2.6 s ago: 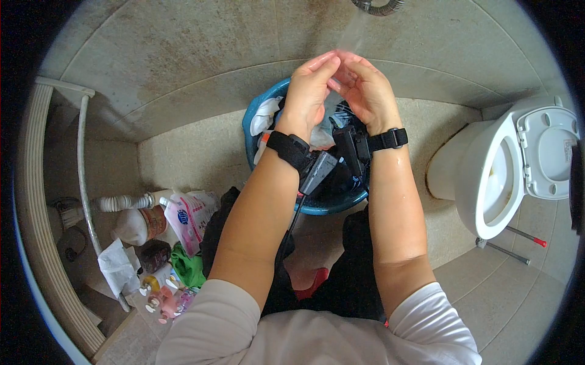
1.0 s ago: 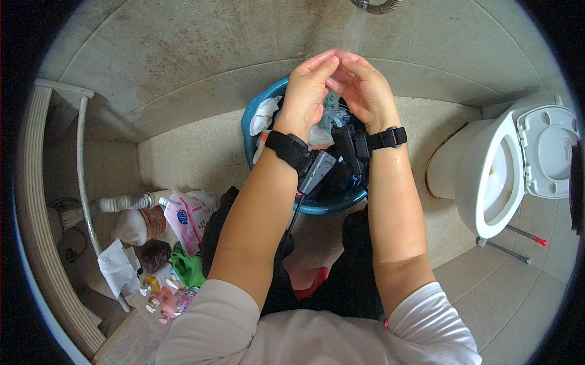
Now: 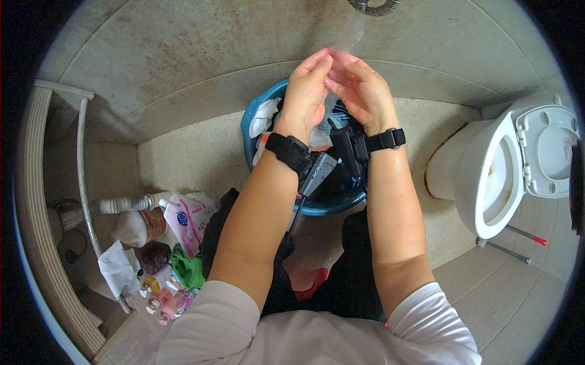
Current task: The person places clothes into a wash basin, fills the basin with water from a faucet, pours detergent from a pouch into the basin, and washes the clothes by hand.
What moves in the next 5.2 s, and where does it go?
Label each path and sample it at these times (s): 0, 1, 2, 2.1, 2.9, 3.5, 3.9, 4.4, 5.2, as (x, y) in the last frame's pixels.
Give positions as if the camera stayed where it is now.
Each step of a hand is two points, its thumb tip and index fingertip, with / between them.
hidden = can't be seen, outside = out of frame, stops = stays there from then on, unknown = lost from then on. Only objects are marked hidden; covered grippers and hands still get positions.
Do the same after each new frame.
white and pink detergent pouch: (188, 219) (188, 219) (188, 219) (188, 219) (188, 219) (188, 219) (190, 229) (173, 234) (306, 279)
small white pouch cap: (163, 203) (163, 203) (163, 203) (163, 203) (163, 203) (163, 204) (163, 205) (156, 175) (351, 212)
left hand: (330, 55)/(332, 48) (329, 53)/(330, 43) (329, 54)/(330, 44) (332, 55)/(332, 44) (315, 117)/(307, 94) (150, 194)/(148, 187) (187, 218)/(177, 215) (155, 219)/(149, 217) (295, 258)/(290, 249)
right hand: (348, 59)/(338, 51) (352, 56)/(336, 46) (353, 56)/(337, 46) (352, 57)/(337, 48) (340, 98)/(335, 86) (340, 150)/(348, 108) (328, 169)/(334, 133) (333, 170)/(335, 143) (341, 237)/(356, 224)

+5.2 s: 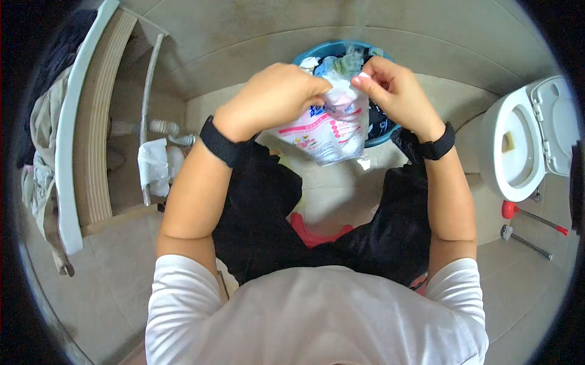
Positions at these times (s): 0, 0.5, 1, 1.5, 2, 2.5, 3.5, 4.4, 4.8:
white and pink detergent pouch: (329, 123) (322, 111) (316, 98) (318, 98) (316, 96) (321, 95) (354, 133) (361, 130) (361, 126)
small white pouch cap: (363, 78) (346, 98) (353, 80) (359, 76) hidden hidden hidden hidden hidden
left hand: (321, 99)/(319, 96) (303, 108)/(306, 107) (317, 88)/(313, 81) (318, 92)/(314, 84) (310, 89)/(305, 81) (323, 61)/(318, 57) (335, 85)/(334, 93) (349, 100)/(354, 106) (348, 100)/(355, 105)
right hand: (354, 80)/(367, 84) (337, 100)/(342, 95) (360, 79)/(352, 73) (353, 75)/(354, 78) (363, 104)/(358, 84) (324, 133)/(315, 108) (377, 118)/(358, 125) (376, 113)/(362, 125) (377, 106)/(367, 116)

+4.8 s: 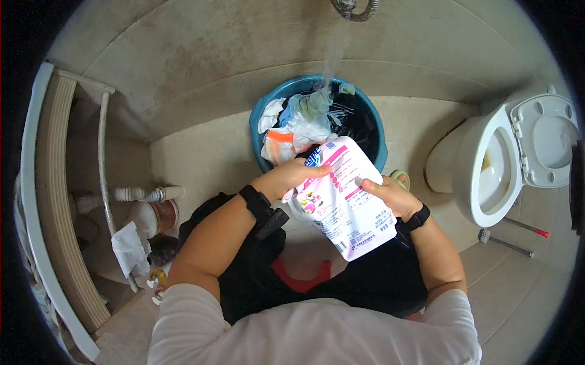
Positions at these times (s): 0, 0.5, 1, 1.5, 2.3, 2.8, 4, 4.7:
white and pink detergent pouch: (345, 196) (345, 193) (335, 184) (343, 180) (334, 182) (360, 187) (332, 196) (361, 190)
left hand: (329, 168)/(336, 168) (333, 164)/(339, 171) (317, 153)/(327, 156) (326, 152)/(334, 152) (313, 152)/(325, 152) (349, 158)/(357, 162) (315, 166)/(328, 167) (347, 164)/(355, 167)
right hand: (363, 180)/(350, 181) (349, 188)/(336, 187) (333, 174)/(325, 177) (344, 175)/(339, 174) (332, 173)/(326, 173) (364, 180)/(358, 174) (331, 187)/(324, 183) (368, 172)/(362, 174)

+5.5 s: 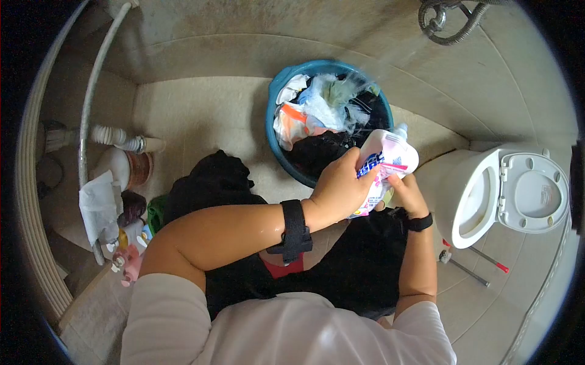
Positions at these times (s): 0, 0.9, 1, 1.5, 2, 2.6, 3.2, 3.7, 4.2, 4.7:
white and pink detergent pouch: (381, 167) (369, 194) (368, 193) (372, 191) (369, 192) (361, 195) (357, 195) (353, 186) (351, 192) (340, 183)
small white pouch cap: hidden (404, 186) (402, 187) (414, 186) (411, 192) (399, 195) (390, 196) (388, 184) (380, 191) (376, 181)
left hand: (376, 165)/(362, 164) (351, 201)/(347, 184) (350, 198)/(347, 182) (350, 196)/(353, 179) (341, 189)/(349, 177) (336, 193)/(340, 180) (332, 191)/(333, 179) (325, 185)/(329, 170) (325, 191)/(331, 178) (315, 180)/(319, 166)
right hand: (391, 170)/(386, 157) (404, 180)/(396, 178) (402, 173)/(395, 185) (417, 179)/(403, 176) (410, 192)/(397, 182) (404, 183)/(397, 183) (390, 184)/(384, 187) (388, 183)/(385, 183) (376, 171)/(379, 182) (376, 174)/(378, 184)

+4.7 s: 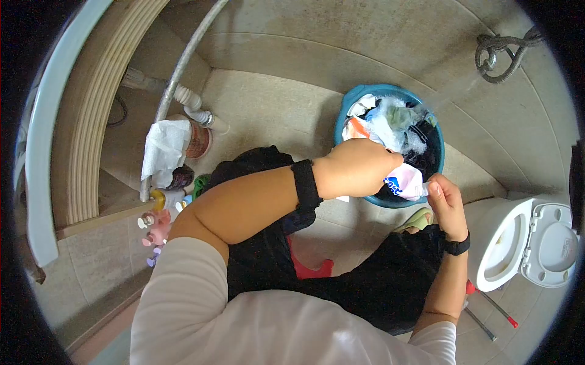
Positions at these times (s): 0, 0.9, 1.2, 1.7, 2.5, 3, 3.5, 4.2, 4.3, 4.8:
white and pink detergent pouch: (401, 182) (392, 187) (361, 147) (246, 125) (234, 144) (228, 154) stops
small white pouch cap: (430, 188) (416, 139) (410, 121) (257, 97) (234, 114) (221, 124) stops
left hand: (380, 177)/(386, 165) (371, 176)/(379, 166) (355, 135)/(354, 113) (242, 122)/(230, 117) (331, 89)/(326, 78) (450, 80)/(450, 83) (458, 76)/(459, 74) (459, 82)/(459, 86) (459, 82)/(458, 87) (438, 92)/(435, 94)
right hand: (430, 183)/(429, 194) (406, 166)/(403, 193) (444, 152)/(431, 178) (464, 132)/(454, 129) (482, 103)/(472, 92) (469, 99)/(463, 89) (473, 91)/(464, 80) (471, 93)/(461, 87) (474, 96)/(465, 90) (510, 62)/(507, 47)

